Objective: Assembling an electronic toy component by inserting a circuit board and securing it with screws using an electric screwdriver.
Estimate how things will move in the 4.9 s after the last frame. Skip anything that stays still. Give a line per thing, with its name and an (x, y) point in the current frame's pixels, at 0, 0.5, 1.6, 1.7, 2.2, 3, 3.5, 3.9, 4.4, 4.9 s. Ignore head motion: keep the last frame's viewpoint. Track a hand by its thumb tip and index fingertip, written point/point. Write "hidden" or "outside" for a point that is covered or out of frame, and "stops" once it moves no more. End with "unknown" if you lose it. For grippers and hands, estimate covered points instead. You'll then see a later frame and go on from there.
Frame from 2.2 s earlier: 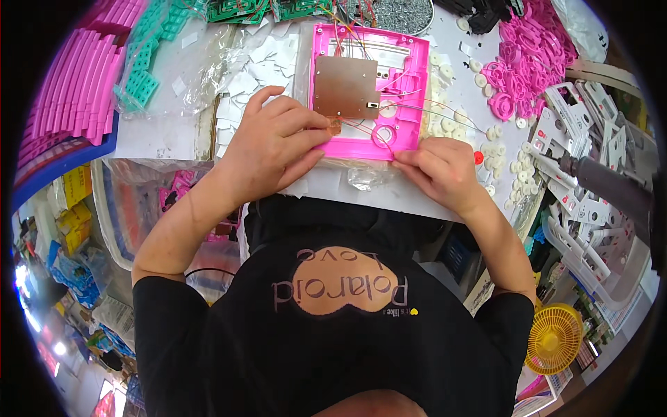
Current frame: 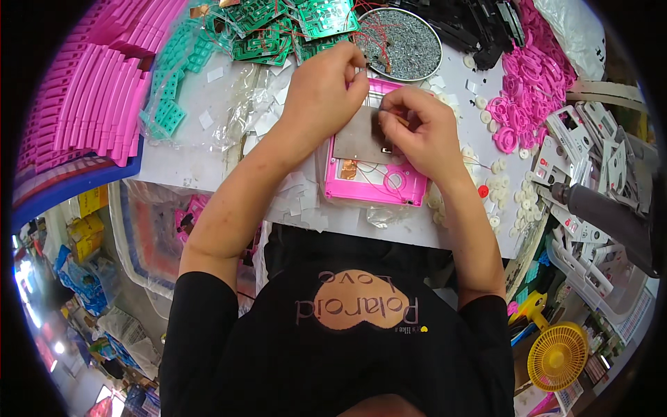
left hand: (367, 75)/(358, 57) (377, 88)/(372, 76) (374, 99)/(377, 87) (375, 99)/(378, 88) (355, 96)/(354, 87) (391, 107)/(392, 100) (389, 102)/(379, 97) (387, 110)/(382, 105) (388, 123)/(391, 115) (387, 127)/(384, 118)
right hand: (384, 115)/(387, 111) (394, 171)/(378, 133) (386, 160)/(374, 133) (386, 157)/(376, 134) (363, 64)/(371, 67) (396, 136)/(403, 135) (397, 115)/(403, 112) (402, 136)/(405, 131) (399, 146)/(400, 136) (404, 144)/(410, 139)

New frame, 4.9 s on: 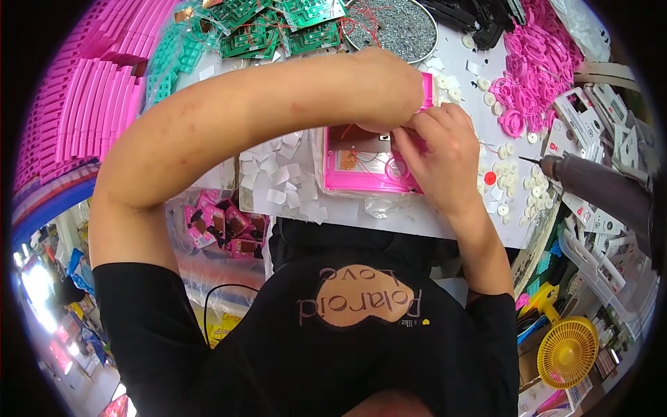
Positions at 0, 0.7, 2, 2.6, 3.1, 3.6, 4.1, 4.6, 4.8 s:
left hand: (383, 114)/(380, 105) (387, 112)/(383, 104) (395, 95)/(396, 91) (384, 95)/(379, 90) (359, 111)/(367, 103) (330, 63)/(313, 63) (366, 93)/(364, 81) (352, 84)/(352, 79) (360, 91)/(356, 85)
right hand: (401, 131)/(407, 126) (407, 131)/(410, 126) (409, 129)/(399, 113) (401, 130)/(392, 103) (403, 146)/(398, 116) (403, 140)/(399, 123) (376, 84)/(377, 77) (362, 138)/(362, 105) (380, 138)/(378, 104)

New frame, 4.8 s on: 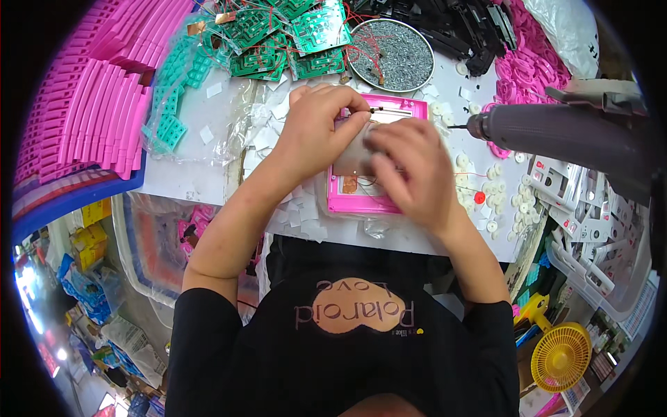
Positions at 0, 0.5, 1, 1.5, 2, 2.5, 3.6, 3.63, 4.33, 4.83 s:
black plastic slot mechanism: hidden hidden (482, 59) (502, 91) (386, 151) (373, 142) (376, 147) (375, 146) (373, 145) (364, 148)
left hand: (363, 117)/(359, 111) (366, 128)/(369, 123) (363, 125)/(373, 122) (350, 117)/(349, 109) (348, 120)/(345, 115) (354, 125)/(355, 118) (358, 124)/(358, 119) (358, 123)/(357, 118) (343, 135)/(347, 126) (344, 150)/(347, 135)
right hand: (380, 161)/(379, 130) (389, 143)/(388, 106) (476, 69)/(495, 54) (515, 108)/(519, 93) (424, 149)/(414, 129) (376, 167)/(377, 115) (394, 165)/(395, 124) (394, 166)/(394, 124) (387, 164)/(388, 126) (384, 167)/(369, 138)

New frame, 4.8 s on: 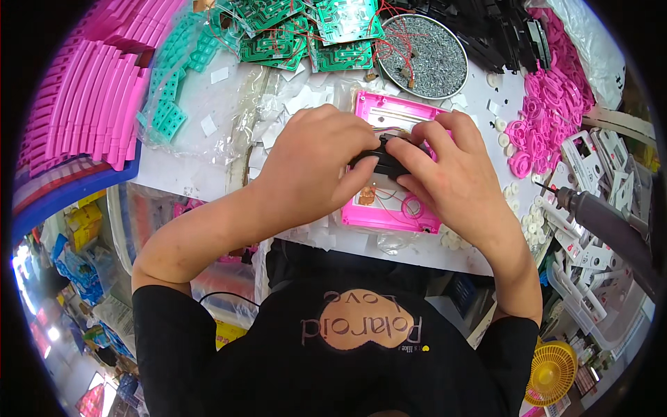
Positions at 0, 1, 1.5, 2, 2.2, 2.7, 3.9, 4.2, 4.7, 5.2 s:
black plastic slot mechanism: (388, 158) (390, 156) (390, 156) (390, 156) (390, 156) (392, 156) (390, 157) (404, 145) (412, 122) (408, 119)
gray electric screwdriver: (613, 227) (613, 227) (596, 225) (566, 281) (559, 280) (561, 218) (541, 167) (606, 181) stops
left hand: (365, 159)/(371, 143) (442, 54)/(434, 52) (461, 52)/(447, 45) (405, 189)/(416, 188) (403, 191)/(413, 188) (377, 173)/(375, 137) (383, 171)/(381, 142) (381, 163)/(378, 128) (389, 165)/(384, 106) (389, 164)/(396, 112)
right hand: (405, 180)/(395, 149) (566, 365)/(601, 302) (578, 250)/(619, 155) (549, 341)/(581, 279) (531, 332)/(564, 271) (532, 217)/(538, 153) (423, 179)/(440, 64) (434, 183)/(459, 167) (434, 117)/(432, 112) (430, 136)/(429, 110)

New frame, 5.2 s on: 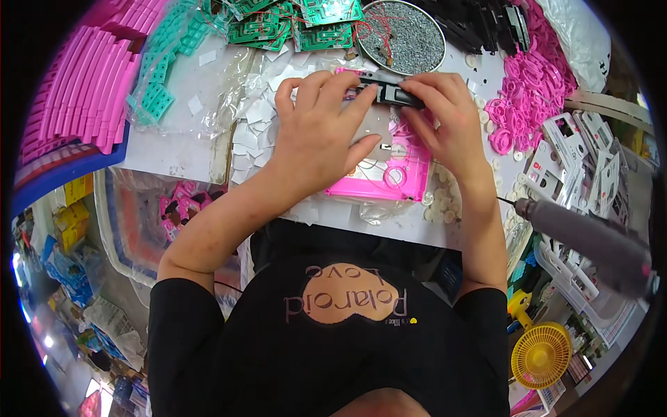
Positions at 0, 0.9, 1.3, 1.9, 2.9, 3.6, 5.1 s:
pink toy housing with circuit board and wires: (382, 140) (382, 140) (382, 140) (382, 140) (379, 140) (192, 255) hidden
black plastic slot mechanism: (387, 92) (392, 91) (392, 91) (392, 91) (406, 94) (176, 241) hidden
gray electric screwdriver: (589, 240) (576, 151) (561, 219) (569, 190) (569, 73) (620, 146) (605, 192)
left hand: (369, 136)/(374, 85) (427, 34)/(415, 28) (404, 154)/(415, 150) (409, 130)/(414, 111) (399, 107)/(407, 78) (179, 250)/(175, 234) (385, 178)/(383, 145)
right hand: (409, 110)/(406, 84) (534, 140)/(553, 80) (541, 224)/(572, 175) (530, 159)/(554, 120) (514, 50)/(509, 18) (599, 152)/(586, 78) (393, 203)/(390, 188)

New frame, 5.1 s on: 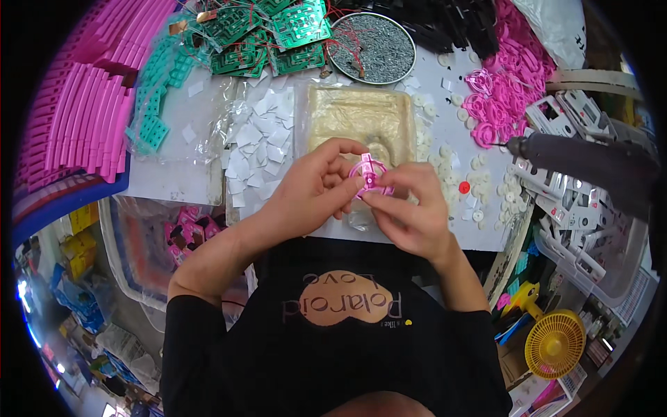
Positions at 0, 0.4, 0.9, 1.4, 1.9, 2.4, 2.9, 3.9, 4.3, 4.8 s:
gray electric screwdriver: (589, 165) (589, 165) (589, 165) (540, 238) (559, 151) (594, 162) stops
round pink plastic knob: (370, 178) (375, 154) (375, 153) (376, 154) (376, 154) (376, 154) (376, 154) hidden hidden hidden
pink plastic frame with keypad holes: hidden hidden hidden hidden (59, 127) (273, 85) (319, 136) (331, 142) (327, 151) (328, 155)
white printed faceplate: hidden hidden hidden hidden hidden hidden hidden (530, 260) (321, 139) (313, 142)
left hand: (365, 185)/(362, 154) (358, 174)/(356, 136) (358, 206)/(370, 170) (292, 150)/(290, 121) (57, 129)/(52, 138) (284, 186)/(270, 179) (270, 147)/(280, 114) (252, 141)/(295, 122) (285, 163)/(294, 128) (252, 170)/(214, 108)
right hand: (377, 208)/(370, 194) (387, 148)/(397, 148) (389, 155)/(395, 146) (528, 294)/(590, 147) (536, 142)/(539, 87) (365, 200)/(344, 139) (400, 189)/(383, 165) (533, 235)/(536, 232) (397, 184)/(422, 148) (361, 157)/(359, 116)

